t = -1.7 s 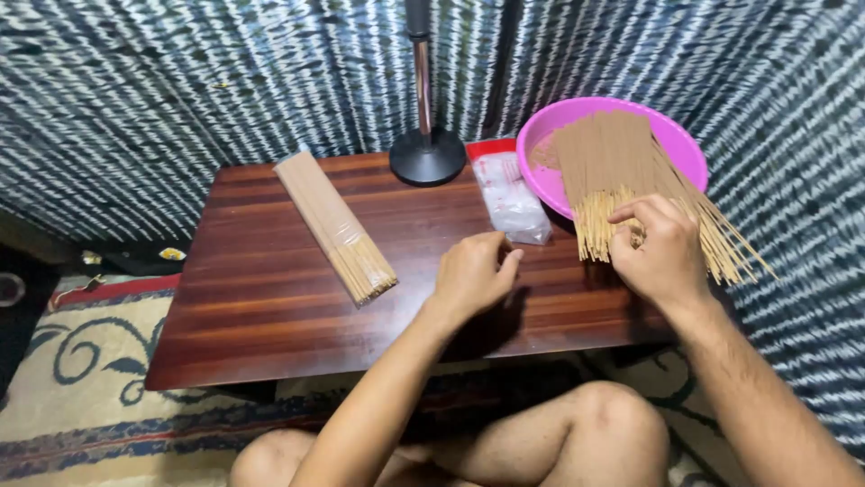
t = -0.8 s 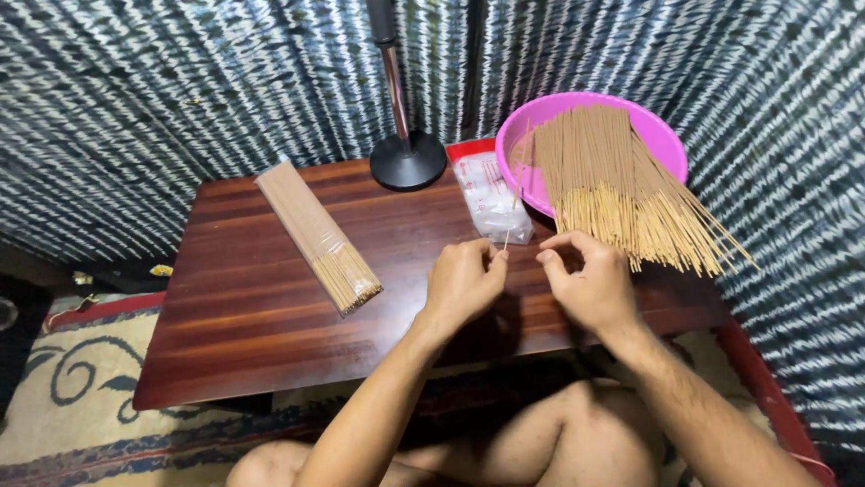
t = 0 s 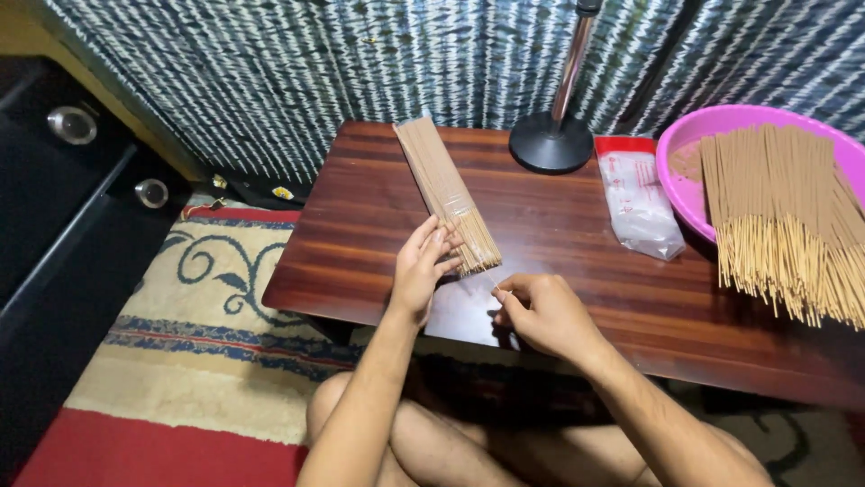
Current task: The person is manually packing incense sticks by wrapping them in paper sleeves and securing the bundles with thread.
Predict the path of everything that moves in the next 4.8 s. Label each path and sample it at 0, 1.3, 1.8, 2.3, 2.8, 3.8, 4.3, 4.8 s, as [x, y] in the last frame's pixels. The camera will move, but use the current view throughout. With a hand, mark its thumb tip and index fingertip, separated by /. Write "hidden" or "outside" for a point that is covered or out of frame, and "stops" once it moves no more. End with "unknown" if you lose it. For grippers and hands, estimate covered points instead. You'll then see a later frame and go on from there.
single incense stick: [462, 257] [534, 339] [551, 355] [538, 363] [516, 361] [502, 338] [503, 340] [484, 336]
left hand: [441, 234]/[436, 218] [475, 249]/[476, 246] [463, 265]/[458, 243] [460, 258]/[456, 256] [469, 263]/[470, 273] [469, 264]/[468, 274] [468, 269]/[469, 278] [464, 270]/[465, 280]
right hand: [502, 300]/[492, 301] [492, 277]/[489, 272] [514, 303]/[521, 304] [497, 305]/[503, 307] [482, 283]/[482, 283] [481, 296]/[484, 290] [481, 298]/[483, 289] [473, 290]/[470, 286]

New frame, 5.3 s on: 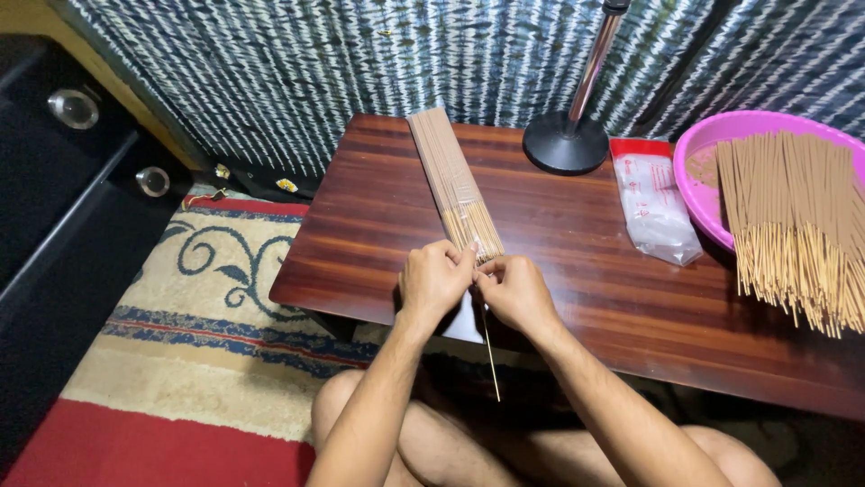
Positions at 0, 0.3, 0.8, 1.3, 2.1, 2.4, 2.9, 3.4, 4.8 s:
single incense stick: [484, 317] [491, 307] [483, 291] [480, 277] [473, 252] [473, 255] hidden hidden hidden
left hand: [466, 256]/[458, 272] [455, 222]/[448, 209] [455, 216]/[442, 188] [462, 219]/[450, 187] [462, 217]/[453, 187] [463, 216]/[453, 187] [465, 217]/[454, 188] [466, 218]/[454, 189] [464, 177]/[448, 170]
right hand: [479, 279]/[477, 280] [481, 287]/[489, 292] [476, 281]/[487, 287] [477, 285]/[491, 294] [480, 261]/[487, 275] [490, 294]/[500, 308] [484, 271]/[486, 272] [478, 267]/[500, 237] [493, 268]/[494, 235]

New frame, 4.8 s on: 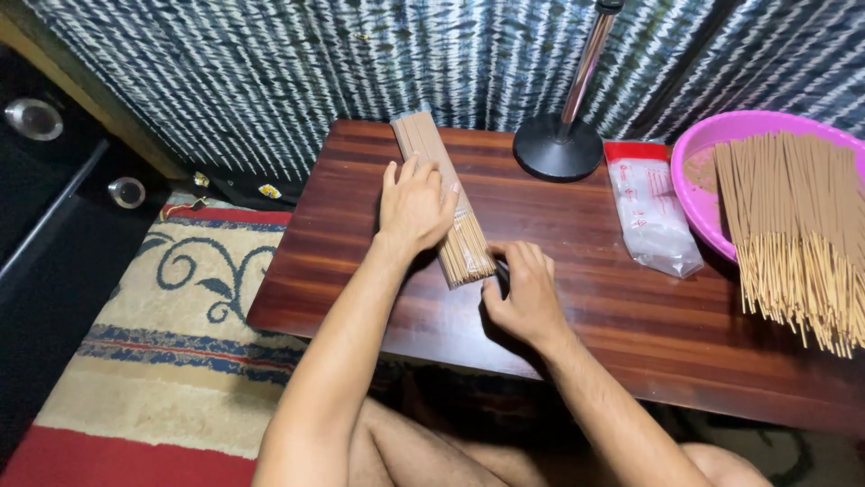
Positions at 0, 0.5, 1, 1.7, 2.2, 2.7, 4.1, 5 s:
clear plastic packet of incense sticks: [445, 198] [447, 210] [482, 299] [464, 248] [463, 231] [455, 216] stops
left hand: [456, 189]/[439, 179] [459, 210]/[442, 182] [473, 255]/[472, 231] [472, 263]/[457, 227] [465, 230]/[454, 196] [455, 222]/[451, 190] [668, 286]/[654, 281] [642, 270]/[656, 273]
right hand: [487, 285]/[488, 250] [503, 266]/[508, 238] [521, 254]/[515, 238] [518, 255]/[512, 242] [511, 259]/[507, 247] [486, 287]/[492, 250] [833, 275]/[838, 277] [755, 307]/[738, 306]

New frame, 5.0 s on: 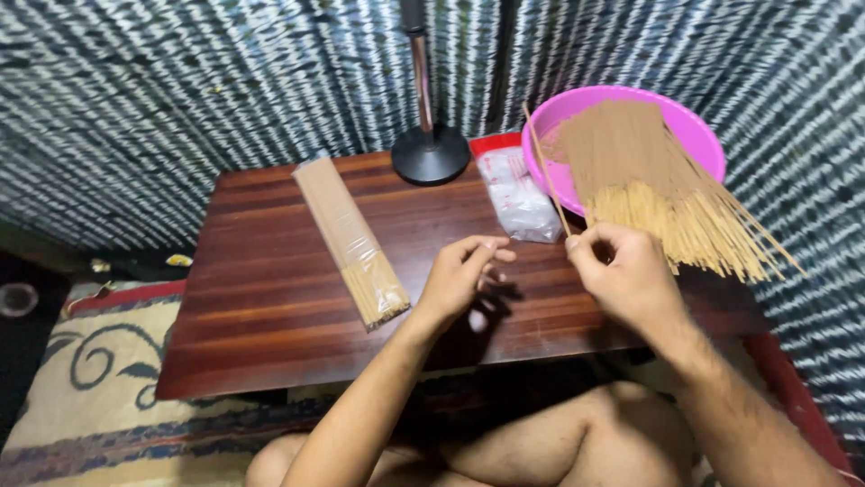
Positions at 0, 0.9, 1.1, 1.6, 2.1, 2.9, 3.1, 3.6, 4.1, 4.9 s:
single incense stick: [547, 176] [322, 286] [333, 306] [456, 356] [465, 387] [453, 394] [445, 387] [439, 378] [420, 379] [417, 368]
left hand: [494, 248]/[511, 246] [306, 281]/[314, 263] [289, 282]/[301, 264] [368, 341]/[334, 289] [373, 322]/[355, 318] [370, 317]/[360, 319] [379, 312]/[377, 329] [370, 309]/[371, 324] [352, 300]/[341, 270] [354, 285]/[342, 263]
right hand: [582, 253]/[574, 255] [395, 321]/[390, 314] [395, 331]/[393, 326] [413, 322]/[419, 319] [423, 359]/[433, 356] [401, 338]/[406, 332] [392, 325]/[392, 317] [400, 336]/[400, 327] [385, 320]/[389, 316] [392, 333]/[399, 335]

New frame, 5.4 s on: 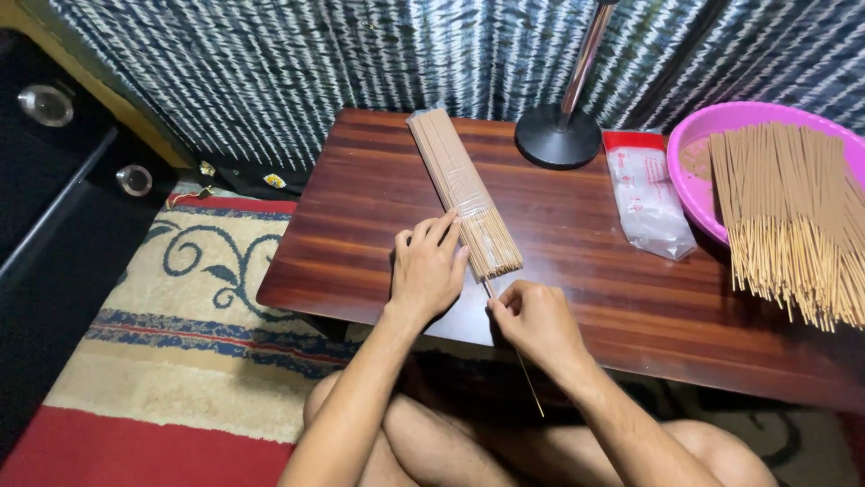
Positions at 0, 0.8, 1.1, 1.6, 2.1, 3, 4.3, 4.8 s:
single incense stick: [506, 325] [492, 298] [483, 280] [483, 259] hidden hidden hidden hidden
left hand: [469, 249]/[460, 221] [481, 229]/[468, 198] [479, 232]/[467, 197] [479, 230]/[467, 199] [480, 231]/[466, 199] [478, 230]/[465, 199] [472, 216]/[465, 197] [461, 205]/[456, 178]
right hand: [495, 306]/[502, 313] [494, 305]/[503, 315] [483, 281]/[489, 292] [485, 276]/[494, 287] [487, 292]/[497, 305] [488, 290]/[498, 302] [496, 280]/[519, 216] [518, 270]/[527, 217]

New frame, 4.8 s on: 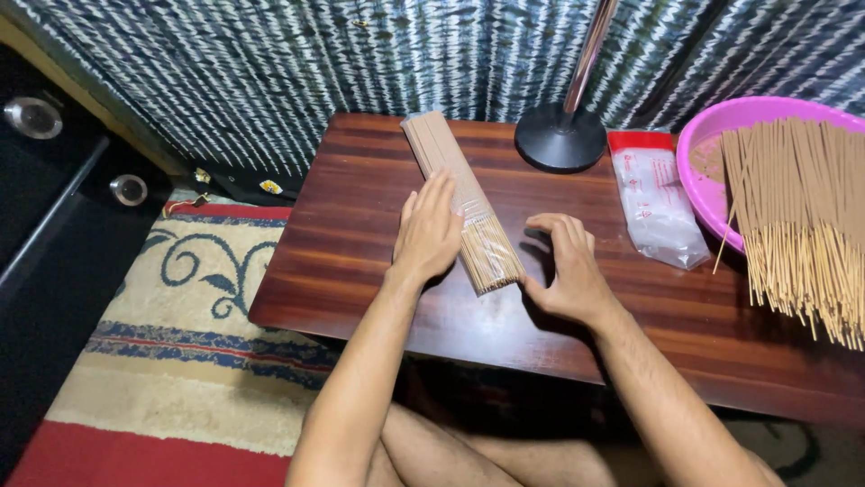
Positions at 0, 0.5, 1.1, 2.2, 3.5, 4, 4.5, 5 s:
left hand: [459, 213]/[454, 185] [446, 215]/[445, 206] [464, 224]/[464, 207] [462, 217]/[455, 200] [482, 243]/[486, 202] unknown
right hand: [518, 280]/[527, 225] [524, 286]/[514, 238] [529, 271]/[535, 219] [522, 277]/[524, 231] [483, 297]/[505, 232] [483, 297]/[509, 228] [481, 299]/[511, 225] [477, 306]/[505, 223]

